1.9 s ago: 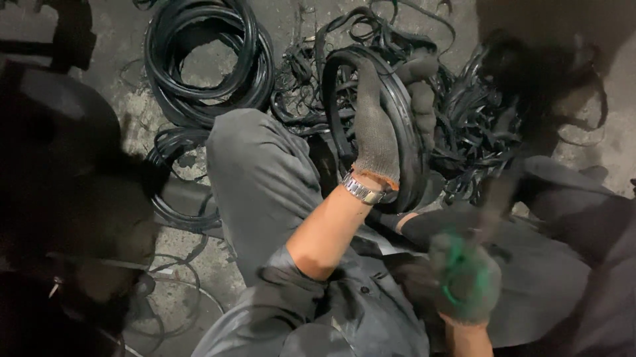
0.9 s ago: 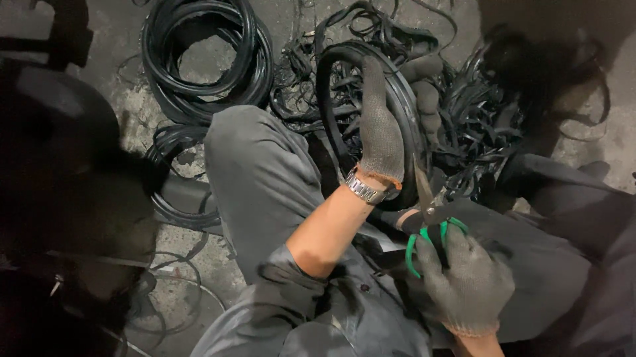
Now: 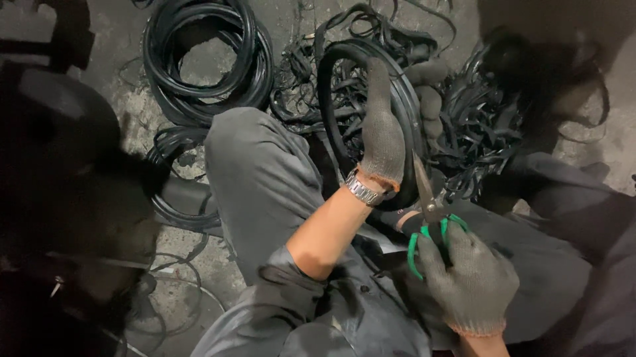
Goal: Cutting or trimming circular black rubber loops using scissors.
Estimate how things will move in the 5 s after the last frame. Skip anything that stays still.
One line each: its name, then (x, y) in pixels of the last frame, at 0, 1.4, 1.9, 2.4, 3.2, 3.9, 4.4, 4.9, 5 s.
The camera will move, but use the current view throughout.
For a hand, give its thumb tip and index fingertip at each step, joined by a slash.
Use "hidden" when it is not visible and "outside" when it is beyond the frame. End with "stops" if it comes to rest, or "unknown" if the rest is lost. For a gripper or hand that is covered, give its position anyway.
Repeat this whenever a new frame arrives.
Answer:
black rubber ring: (373, 125) (383, 120) (385, 115) (384, 111) (394, 110) stops
green-handled scissors: (431, 211) (482, 196) (432, 187) (430, 188) (443, 189) (441, 192) (441, 193) (449, 184) (463, 169)
left hand: (374, 65)/(440, 72) (381, 73)/(460, 83) (371, 88)/(466, 86) (374, 90)/(470, 94) (400, 88)/(470, 97) (394, 92)/(477, 101) (403, 101)/(478, 109) (420, 118)/(455, 137) (436, 145)/(446, 146)
right hand: (425, 243)/(440, 227) (467, 218)/(469, 200) (413, 210)/(453, 198) (423, 220)/(438, 208) (424, 214)/(459, 201) (428, 226)/(445, 215) (436, 230)/(444, 216) (441, 219)/(452, 205) (447, 204)/(460, 194)

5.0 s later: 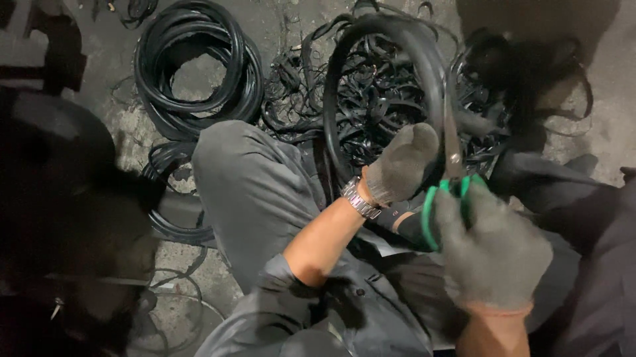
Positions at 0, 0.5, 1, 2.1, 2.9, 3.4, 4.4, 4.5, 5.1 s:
black rubber ring: (387, 109) (405, 118) (378, 143) (365, 130) (364, 126) (365, 122) (368, 123) (366, 123) (372, 119)
green-handled scissors: (454, 167) (478, 157) (436, 199) (417, 207) (416, 214) (422, 206) stops
left hand: (427, 144)/(438, 145) (421, 111)/(472, 118) (336, 77)/(420, 71) (329, 79)/(423, 62) (331, 80)/(421, 64) (330, 73)/(424, 64) (353, 73)/(429, 71) (349, 71)/(436, 72) (362, 77)/(450, 86)
right hand: (441, 201)/(452, 191) (442, 182)/(455, 164) (413, 223)/(429, 209) (402, 229)/(427, 216) (407, 246)/(417, 234) (408, 230)/(432, 231) (403, 250)/(425, 234) (404, 262)/(414, 233) (409, 259)/(412, 229)

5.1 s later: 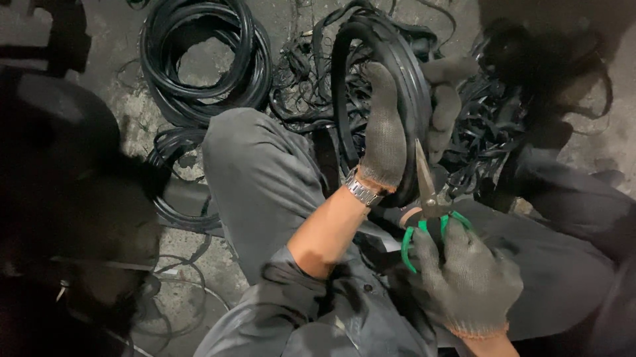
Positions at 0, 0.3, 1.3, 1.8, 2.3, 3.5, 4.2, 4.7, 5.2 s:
black rubber ring: (382, 111) (377, 108) (385, 108) (386, 132) (374, 120) (374, 116) (370, 110) (372, 111) (379, 114)
green-handled scissors: (431, 206) (436, 196) (492, 194) (437, 195) (424, 208) (431, 207) (432, 208) (427, 204) (434, 197)
left hand: (374, 66)/(466, 78) (362, 63)/(460, 80) (374, 61)/(468, 81) (332, 67)/(429, 40) (331, 61)/(434, 36) (298, 146)/(353, 139) (276, 156)/(334, 149) (353, 55)/(450, 50) (363, 58)/(458, 59)
right hand: (414, 255)/(419, 226) (423, 237)/(435, 216) (462, 211)/(465, 196) (409, 216)/(430, 192) (411, 232)/(445, 218) (419, 233)/(440, 220) (423, 230)/(442, 215) (416, 229)/(443, 215) (423, 228)/(443, 216)

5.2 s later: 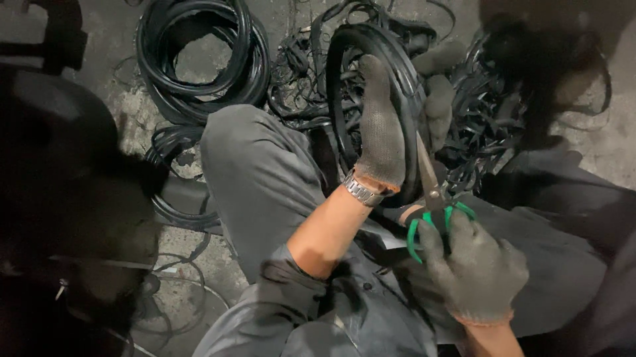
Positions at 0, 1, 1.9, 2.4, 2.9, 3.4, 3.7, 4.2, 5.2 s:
black rubber ring: (378, 114) (376, 112) (374, 105) (377, 108) (375, 106) (380, 105) (388, 113) (382, 130) (368, 117)
green-handled scissors: (434, 197) (431, 198) (445, 203) (437, 202) (434, 199) (436, 187) (498, 169) (440, 187) (427, 202)
left hand: (361, 57)/(458, 57) (360, 62)/(418, 55) (363, 63)/(433, 62) (365, 59)/(446, 65) (369, 68)/(455, 65) (381, 64)/(475, 72) (386, 67)/(477, 78) (336, 62)/(440, 42) (340, 50)/(435, 37)
right hand: (423, 228)/(443, 217) (420, 236)/(435, 213) (440, 227)/(453, 213) (420, 227)/(447, 214) (427, 236)/(435, 217) (437, 218)/(451, 200) (466, 186)/(464, 175) (418, 213)/(439, 194) (416, 229)/(445, 226)

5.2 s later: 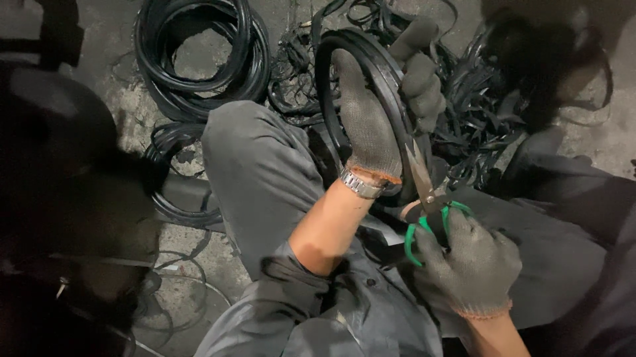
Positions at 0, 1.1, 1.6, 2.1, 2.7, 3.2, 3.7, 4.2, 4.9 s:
black rubber ring: (370, 117) (368, 113) (366, 111) (365, 109) (370, 110) (370, 109) (374, 111) (380, 106) (392, 110)
green-handled scissors: (429, 202) (431, 199) (434, 203) (435, 199) (435, 201) (434, 197) (435, 188) (474, 184) (501, 173)
left hand: (340, 50)/(437, 35) (313, 141)/(364, 130) (344, 53)/(436, 38) (347, 54)/(438, 38) (351, 52)/(444, 40) (362, 52)/(447, 47) (375, 82)/(436, 80) (378, 60)/(412, 41) (395, 53)/(470, 78)
right hand: (418, 230)/(447, 226) (421, 230)/(443, 213) (423, 228)/(446, 222) (427, 229)/(453, 215) (425, 230)/(448, 224) (438, 236)/(431, 218) (431, 223)/(433, 208) (457, 232)/(464, 222) (497, 200)/(489, 193)

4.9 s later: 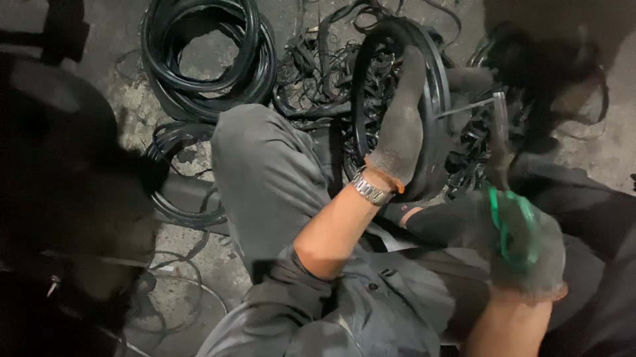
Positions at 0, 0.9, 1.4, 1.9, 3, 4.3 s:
black rubber ring: (400, 111) (414, 132) (382, 135) (365, 125) (363, 130) (369, 121)
green-handled scissors: (502, 178) (473, 191) (463, 214) (427, 232) (433, 212) (436, 208)
left hand: (408, 54)/(480, 83) (373, 53)/(463, 56) (351, 60)/(457, 58) (337, 59)/(431, 47) (318, 141)/(364, 138) (372, 51)/(442, 60)
right hand: (497, 205)/(489, 198) (436, 217)/(452, 199) (442, 235)/(452, 217) (421, 254)/(439, 242) (423, 245)/(444, 225) (430, 248)/(433, 228)

